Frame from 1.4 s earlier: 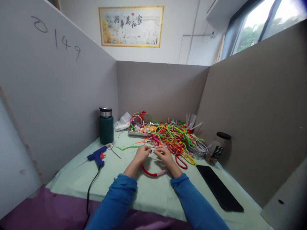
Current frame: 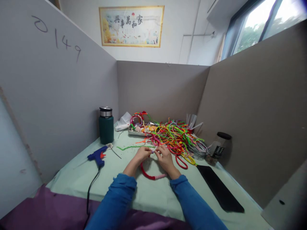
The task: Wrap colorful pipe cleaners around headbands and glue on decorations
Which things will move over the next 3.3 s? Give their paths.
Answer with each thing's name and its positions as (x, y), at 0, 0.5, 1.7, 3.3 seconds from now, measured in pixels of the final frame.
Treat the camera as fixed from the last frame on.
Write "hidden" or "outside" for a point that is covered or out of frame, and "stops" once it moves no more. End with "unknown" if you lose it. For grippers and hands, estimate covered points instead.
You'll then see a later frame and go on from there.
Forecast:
pale pink pipe cleaner: (154, 151) (163, 161) (154, 154) (165, 166)

